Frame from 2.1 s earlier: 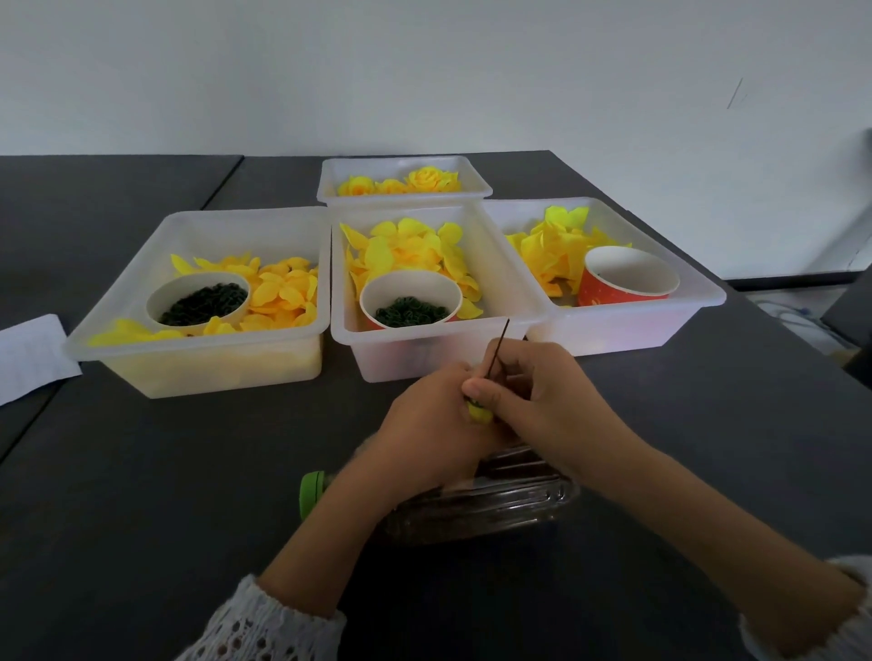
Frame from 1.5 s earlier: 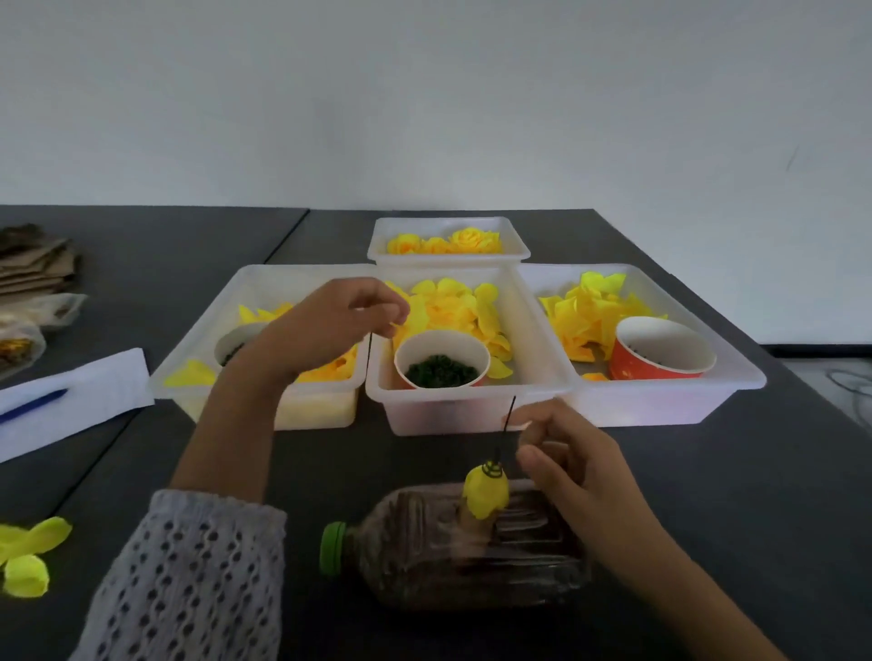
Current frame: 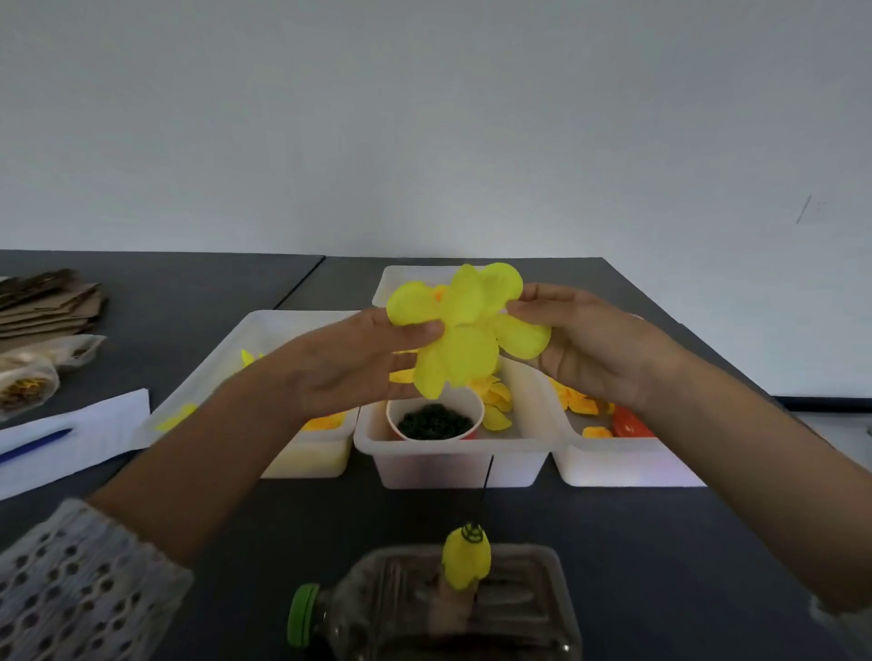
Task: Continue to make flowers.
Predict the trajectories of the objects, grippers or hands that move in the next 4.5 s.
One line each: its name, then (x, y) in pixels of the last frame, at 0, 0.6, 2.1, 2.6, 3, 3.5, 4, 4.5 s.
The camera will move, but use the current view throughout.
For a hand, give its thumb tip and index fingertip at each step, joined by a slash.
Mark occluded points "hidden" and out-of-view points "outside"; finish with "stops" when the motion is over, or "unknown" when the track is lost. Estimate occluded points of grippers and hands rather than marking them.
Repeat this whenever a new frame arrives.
yellow rounded petal layer: (496, 316) (506, 475) (498, 482) (505, 475) (505, 470) (508, 479) (514, 487) (507, 498)
yellow rounded petal layer: (443, 324) (440, 448) (428, 447) (432, 462) (433, 455) (432, 461) (436, 467) (445, 492)
left hand: (452, 334)/(464, 330) (433, 453)/(461, 429) (430, 452)/(456, 415) (431, 455)/(458, 459) (421, 448)/(444, 470) (432, 460)/(445, 459) (445, 460)/(460, 465) (446, 493)/(464, 487)
right hand: (500, 309)/(481, 292) (529, 456)/(500, 428) (540, 447)/(535, 427) (549, 455)/(550, 438) (545, 440)/(549, 424) (537, 441)/(540, 427) (550, 443)/(558, 427) (533, 478)/(552, 474)

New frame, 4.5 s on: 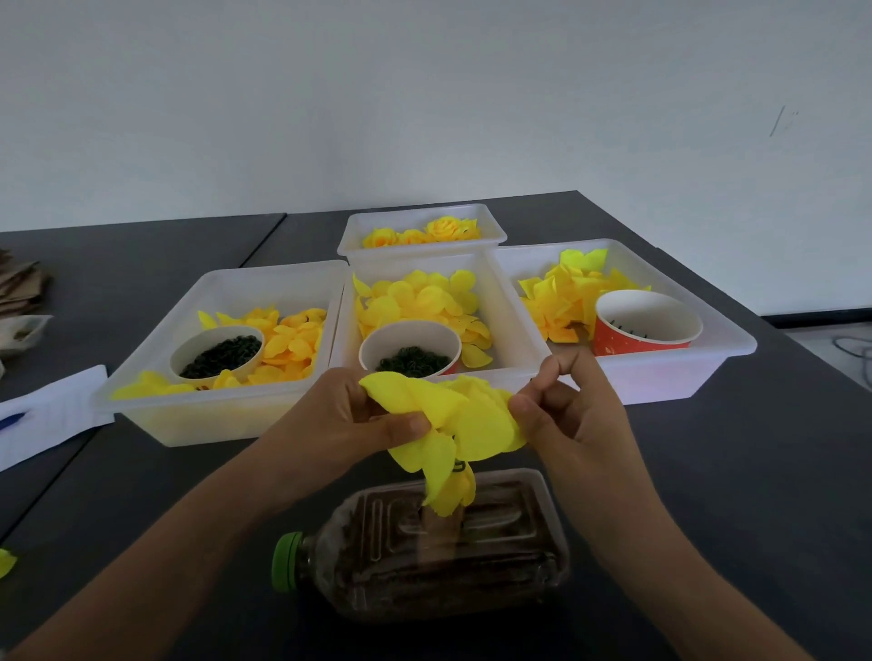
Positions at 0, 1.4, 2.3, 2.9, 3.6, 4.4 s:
yellow rounded petal layer: (482, 416) (470, 449) (451, 493) stops
yellow rounded petal layer: (420, 423) (396, 432) (310, 384) (446, 383) (461, 379) (465, 411)
left hand: (421, 423)/(440, 415) (397, 431)/(418, 440) (301, 400)/(343, 376) (450, 360)/(479, 343) (392, 377)/(400, 402) (440, 446)/(428, 484)
right hand: (511, 398)/(530, 390) (513, 419)/(525, 407) (558, 396)/(550, 413) (492, 308)/(483, 337) (497, 326)/(514, 376) (490, 355)/(487, 392)

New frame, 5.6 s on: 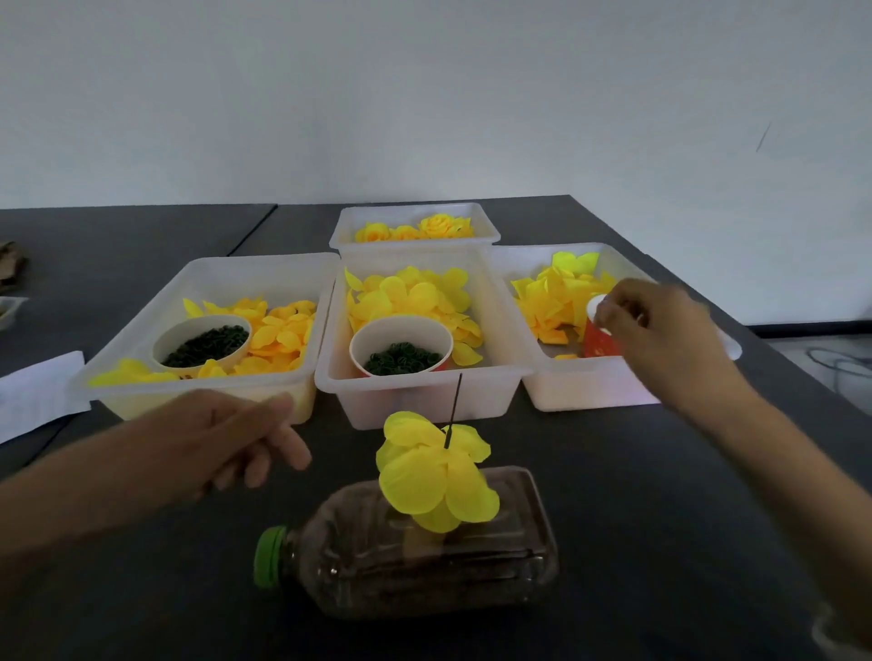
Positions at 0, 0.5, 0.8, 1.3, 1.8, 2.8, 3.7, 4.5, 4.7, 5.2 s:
yellow pointed petal layer: hidden hidden hidden (521, 251) (444, 361) (446, 355) (501, 451) (481, 443) (475, 454) (455, 475)
left hand: (277, 392)/(302, 455) (322, 336)/(354, 376) (316, 328)/(349, 364) (420, 242)/(437, 296) (463, 336)/(461, 378) (461, 360)/(463, 354) (523, 524)/(532, 454) (453, 465)/(455, 401) (442, 471)/(457, 413) (419, 476)/(444, 419)
right hand: (605, 303)/(599, 329) (532, 298)/(541, 270) (545, 276)/(551, 276) (546, 245)/(559, 271) (517, 349)/(494, 368) (448, 451)/(443, 434) (499, 375)/(530, 425) (542, 433)/(525, 442) (537, 441)/(515, 447) (558, 427)/(548, 479)

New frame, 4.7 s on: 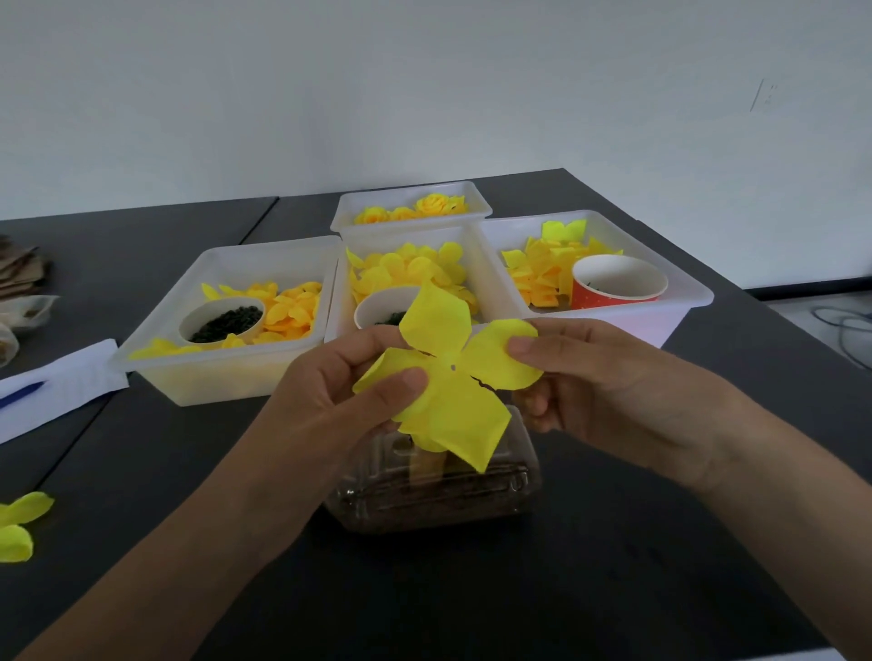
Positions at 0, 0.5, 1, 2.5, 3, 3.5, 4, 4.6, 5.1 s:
yellow pointed petal layer: (452, 368) (438, 384) (436, 389) (448, 328) (446, 325) (439, 400) (442, 389) stops
left hand: (424, 376)/(438, 339) (408, 386)/(429, 348) (397, 393)/(428, 348) (389, 322)/(393, 316) (385, 314)/(389, 310) (389, 387)/(385, 384) (400, 381)/(396, 383) (329, 290)/(346, 312) (386, 226)/(425, 291)
right hand: (501, 353)/(487, 363) (517, 340)/(508, 378) (495, 337)/(509, 426) (499, 309)/(497, 354) (502, 305)/(507, 345) (482, 368)/(498, 406) (484, 335)/(512, 375) (574, 258)/(565, 250) (562, 101)/(557, 114)

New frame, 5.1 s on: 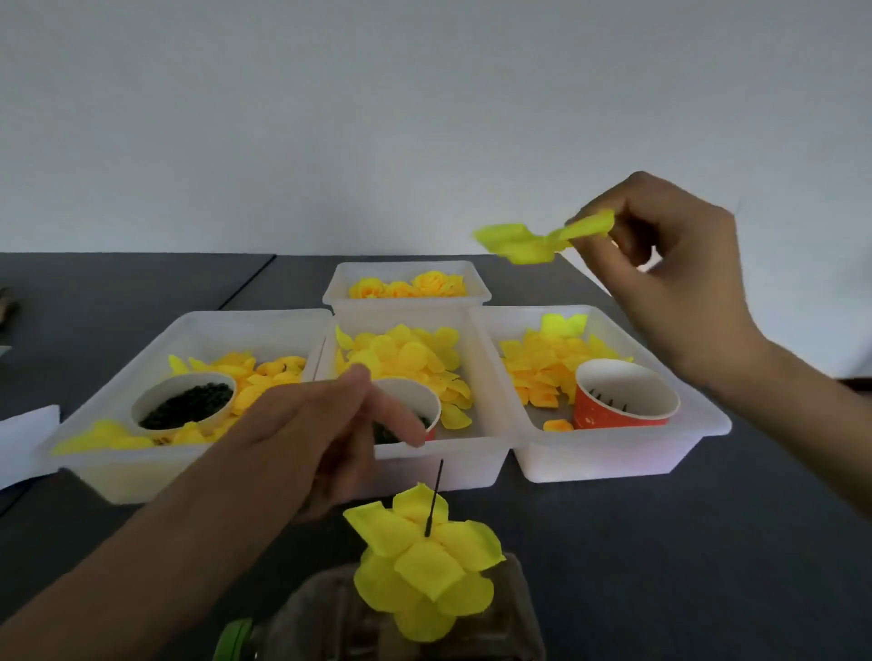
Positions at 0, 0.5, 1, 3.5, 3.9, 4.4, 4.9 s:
yellow pointed petal layer: (542, 238) (478, 441) (437, 465) (425, 548) stops
yellow pointed petal layer: hidden hidden hidden hidden hidden (510, 367) (405, 427)
left hand: (379, 368)/(419, 438) (445, 387)/(448, 482) (371, 410)/(400, 520) (259, 461)/(262, 489) (218, 429)/(251, 461) (403, 421)/(394, 493) (483, 449)/(503, 512)
right hand: (585, 227)/(579, 239) (560, 372)/(535, 373) (469, 418)/(508, 505) (571, 356)/(586, 339) (583, 355)/(597, 341) (526, 302)/(518, 319) (400, 536)/(425, 594)

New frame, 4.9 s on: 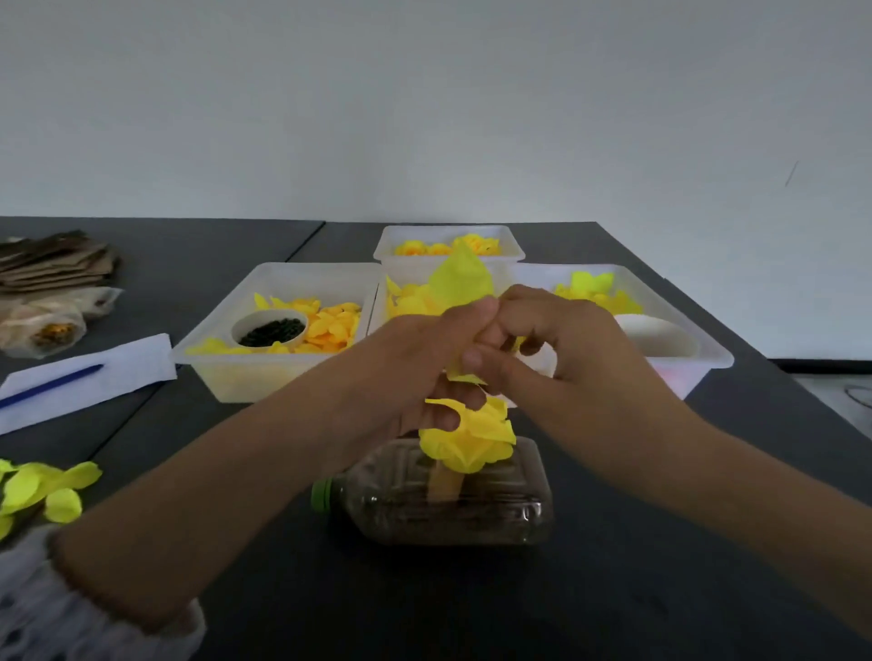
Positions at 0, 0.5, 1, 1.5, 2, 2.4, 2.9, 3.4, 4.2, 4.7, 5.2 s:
yellow pointed petal layer: (463, 289) (468, 328) (470, 346) (469, 353) (481, 352) (478, 350) (479, 356) (481, 348) (471, 373) (474, 362) (471, 380)
left hand: (512, 297)/(524, 357) (478, 345)/(484, 392) (450, 357)/(430, 403) (444, 350)/(421, 407) (459, 357)/(429, 410) (454, 349)/(421, 398) (453, 359)/(415, 400) (454, 341)/(413, 382) (445, 371)/(404, 407) (447, 353)/(412, 390) (442, 371)/(401, 412)
right hand: (458, 354)/(474, 384) (504, 273)/(499, 314) (497, 328)/(499, 356) (502, 339)/(522, 371) (515, 338)/(548, 366) (514, 338)/(541, 367) (519, 351)/(547, 380) (523, 338)/(549, 371) (514, 363)/(541, 396) (505, 355)/(520, 388) (509, 367)/(529, 402)

